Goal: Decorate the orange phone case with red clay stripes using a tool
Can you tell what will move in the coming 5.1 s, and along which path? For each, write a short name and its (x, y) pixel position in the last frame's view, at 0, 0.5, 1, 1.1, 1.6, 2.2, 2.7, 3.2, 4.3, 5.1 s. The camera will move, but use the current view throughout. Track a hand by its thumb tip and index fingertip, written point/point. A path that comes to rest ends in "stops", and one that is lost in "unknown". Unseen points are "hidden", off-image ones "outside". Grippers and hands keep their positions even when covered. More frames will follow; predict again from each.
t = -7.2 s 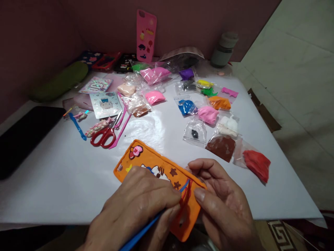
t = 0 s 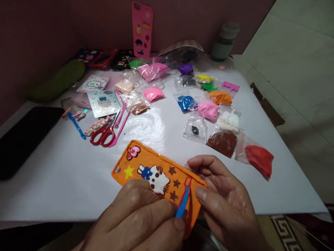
blue plastic sculpting knife: hidden hidden (137, 242) (140, 242) (144, 242) (144, 247) outside outside (155, 244) (152, 240)

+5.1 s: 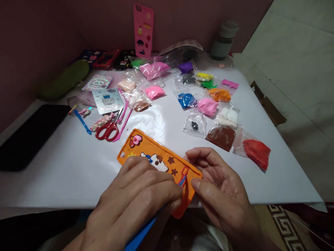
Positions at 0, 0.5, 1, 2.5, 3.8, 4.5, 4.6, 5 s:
orange decorated phone case: (159, 167) (159, 168) (166, 158) (144, 162) (145, 158) (145, 156) (146, 156) (149, 155)
blue plastic sculpting knife: (153, 221) (146, 224) (78, 203) (61, 238) (84, 228) (84, 239) (83, 241) outside
left hand: (173, 237)/(178, 196) (166, 204)/(179, 202) (93, 195)/(99, 219) (107, 220)/(100, 231) (121, 206)/(118, 207) (122, 209)/(121, 206) (122, 209)/(120, 207) (122, 213)/(123, 212)
right hand: (188, 175)/(189, 158) (188, 176)/(191, 158) (195, 174)/(193, 146) (147, 209)/(161, 152) (147, 197)/(153, 160) (147, 195)/(152, 157) (148, 195)/(153, 158) (149, 192)/(156, 153)

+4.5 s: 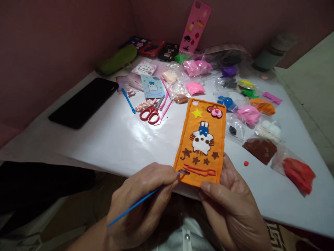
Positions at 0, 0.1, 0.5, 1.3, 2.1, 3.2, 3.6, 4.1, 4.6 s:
blue plastic sculpting knife: (146, 197) (146, 198) (148, 209) (147, 207) (146, 206) (149, 207) (151, 208) (152, 211) (153, 208)
left hand: (171, 183)/(180, 180) (171, 183)/(181, 180) (172, 187)/(184, 185) (172, 187)/(185, 181) (167, 191)/(182, 185) (170, 188)/(179, 185) (172, 187)/(180, 185) (169, 187)/(180, 181) (172, 191)/(182, 186)

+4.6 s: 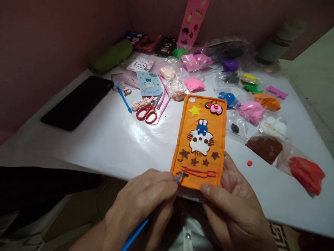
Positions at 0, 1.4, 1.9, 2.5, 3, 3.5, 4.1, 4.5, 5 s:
orange decorated phone case: (200, 142) (200, 141) (200, 141) (198, 141) (201, 105) (198, 100) (196, 105) (195, 109) (197, 110)
blue plastic sculpting knife: (149, 218) (142, 209) (137, 210) (127, 201) hidden (142, 73) (153, 90) (158, 82) (169, 92)
left hand: (170, 196)/(180, 192) (160, 194)/(171, 193) (158, 193)/(164, 204) (154, 184)/(160, 187) unknown
right hand: (199, 180)/(206, 146) (200, 179)/(207, 145) (196, 180)/(206, 145) (194, 182)/(206, 146) (206, 151)/(203, 107) (199, 129)/(200, 99) (196, 132)/(194, 103) (193, 136)/(192, 106) (198, 138)/(194, 108)

